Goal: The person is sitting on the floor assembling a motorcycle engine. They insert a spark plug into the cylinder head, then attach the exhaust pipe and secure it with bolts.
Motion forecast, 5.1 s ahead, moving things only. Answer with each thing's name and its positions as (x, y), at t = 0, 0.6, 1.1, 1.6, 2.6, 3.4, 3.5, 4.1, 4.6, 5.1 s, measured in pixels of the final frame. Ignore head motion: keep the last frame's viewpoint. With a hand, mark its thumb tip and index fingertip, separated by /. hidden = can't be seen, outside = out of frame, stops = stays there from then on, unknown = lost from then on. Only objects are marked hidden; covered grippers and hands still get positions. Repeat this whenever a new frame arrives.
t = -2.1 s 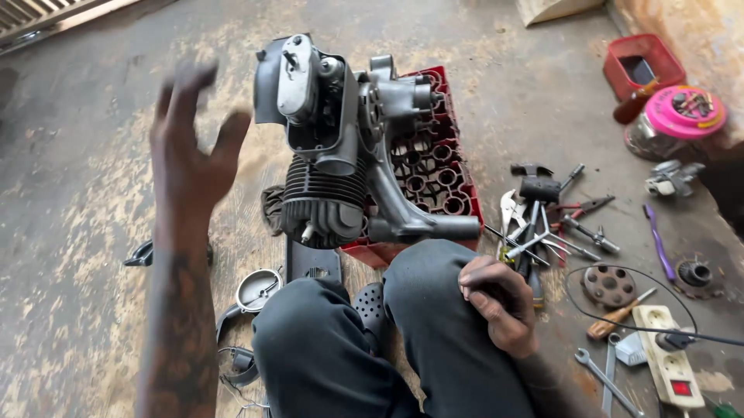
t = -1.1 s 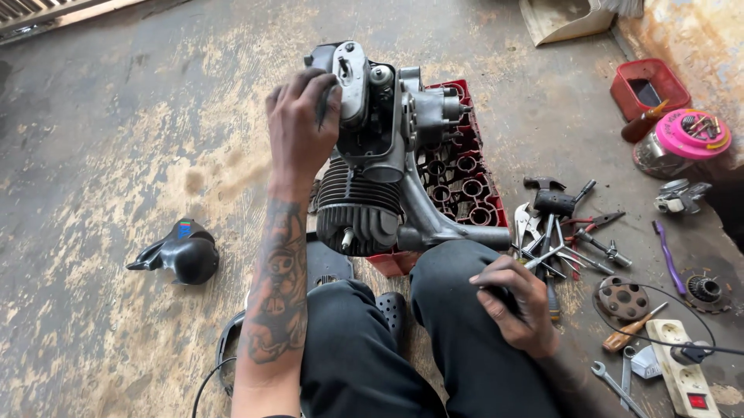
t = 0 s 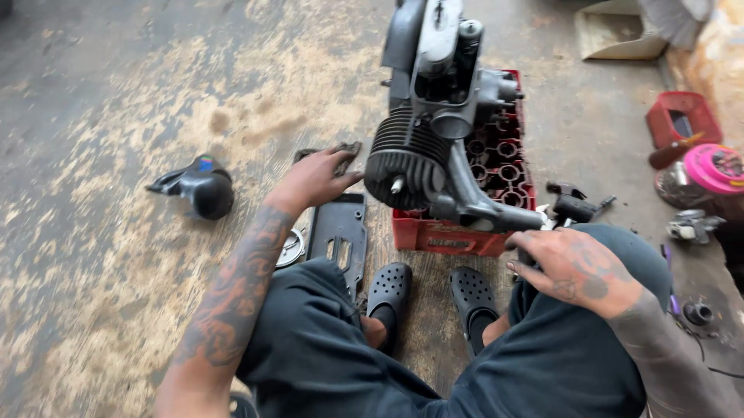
grey metal scooter engine: (442, 104) (442, 104) (442, 104) (442, 104) (421, 104) (415, 101) (385, 108) (414, 91) (421, 109) (430, 130)
red plastic crate: (477, 168) (477, 168) (477, 168) (477, 168) (469, 165) (462, 170) (449, 174) (455, 165) (453, 191) (450, 217)
left hand: (360, 175)/(352, 154) (407, 176)/(380, 136) (304, 163)/(294, 147) (396, 251)/(383, 237) (340, 233)/(340, 217) (343, 193)/(340, 182) (345, 184)/(338, 177) (364, 206)/(363, 203) (354, 196)/(352, 187) (342, 205)/(359, 205)
right hand: (513, 261)/(509, 233) (508, 245)/(500, 228) (605, 179)/(601, 179) (517, 170)/(532, 164) (515, 179)/(513, 171) (493, 200)/(502, 192) (492, 193)/(513, 183) (531, 119)/(530, 119) (554, 160)/(556, 158) (562, 195)/(566, 191)

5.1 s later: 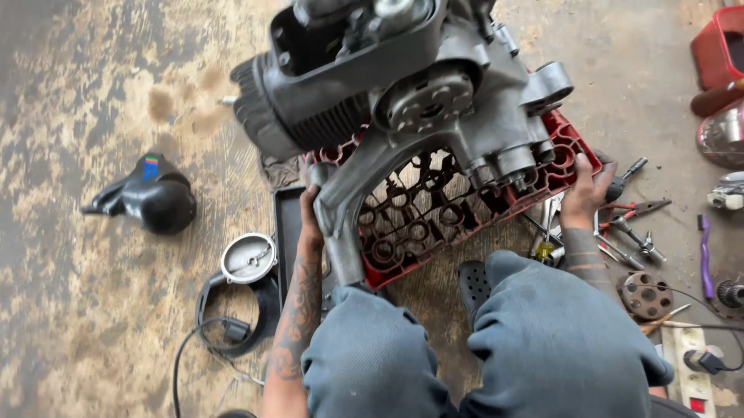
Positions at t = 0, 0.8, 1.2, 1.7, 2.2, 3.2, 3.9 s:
grey metal scooter engine: (401, 99) (385, 63) stops
round metal clutch cover: (249, 258) (260, 250) (204, 248) (224, 284) (525, 385) (494, 122) (435, 90)
left hand: (311, 190)/(333, 183) (253, 265)/(244, 270) (198, 281)/(194, 273) (172, 336)/(146, 256) outside/(392, 254) (371, 220)/(353, 165) (400, 180)/(372, 112)
right hand: (581, 161)/(586, 153) (588, 217)/(588, 205) (603, 190)/(600, 179) outside (548, 298)/(552, 150) (514, 100)/(543, 62) (384, 99)/(492, 65)

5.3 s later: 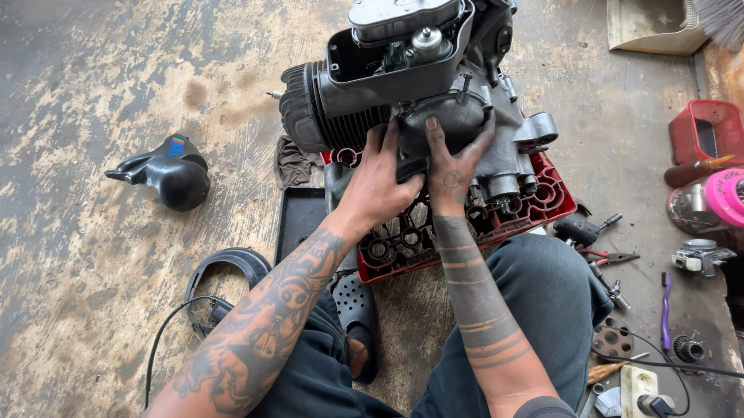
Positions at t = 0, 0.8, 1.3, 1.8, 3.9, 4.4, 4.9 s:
left hand: (420, 181)/(394, 121) (406, 145)/(394, 112) (406, 142)/(394, 118) (407, 139)/(395, 119) (329, 271)/(327, 255) (328, 265)/(335, 263) (324, 253)/(319, 252)
right hand: (427, 110)/(491, 104) (438, 114)/(501, 107) (437, 115)/(496, 108) (525, 100)/(578, 104) unknown

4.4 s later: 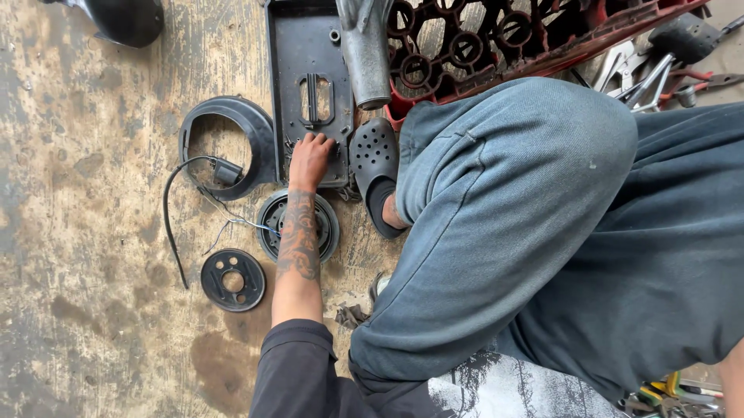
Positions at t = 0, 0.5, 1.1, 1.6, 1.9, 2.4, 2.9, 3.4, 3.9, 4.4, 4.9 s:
small metal bolt: hidden (305, 155) hidden outside outside outside hidden hidden hidden hidden hidden
left hand: (323, 148)/(331, 144) (319, 154)/(312, 153) unknown

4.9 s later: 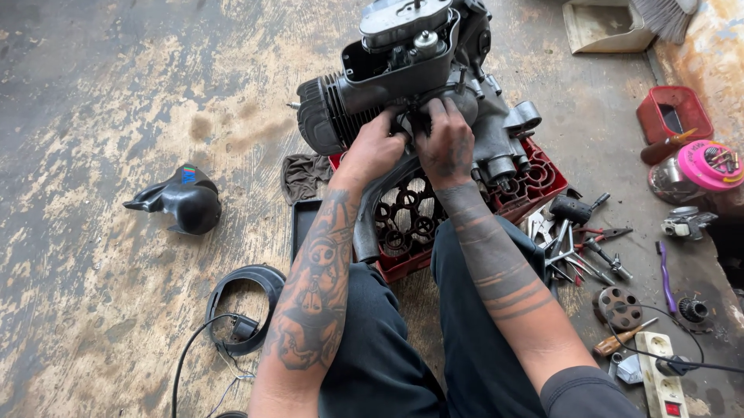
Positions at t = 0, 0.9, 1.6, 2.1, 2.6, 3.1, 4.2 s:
left hand: (400, 138)/(403, 113) (391, 146)/(400, 133) (391, 152)/(393, 140) (384, 154)/(386, 143) (384, 150)/(387, 142) (374, 151)/(379, 142) (364, 162)/(365, 148)

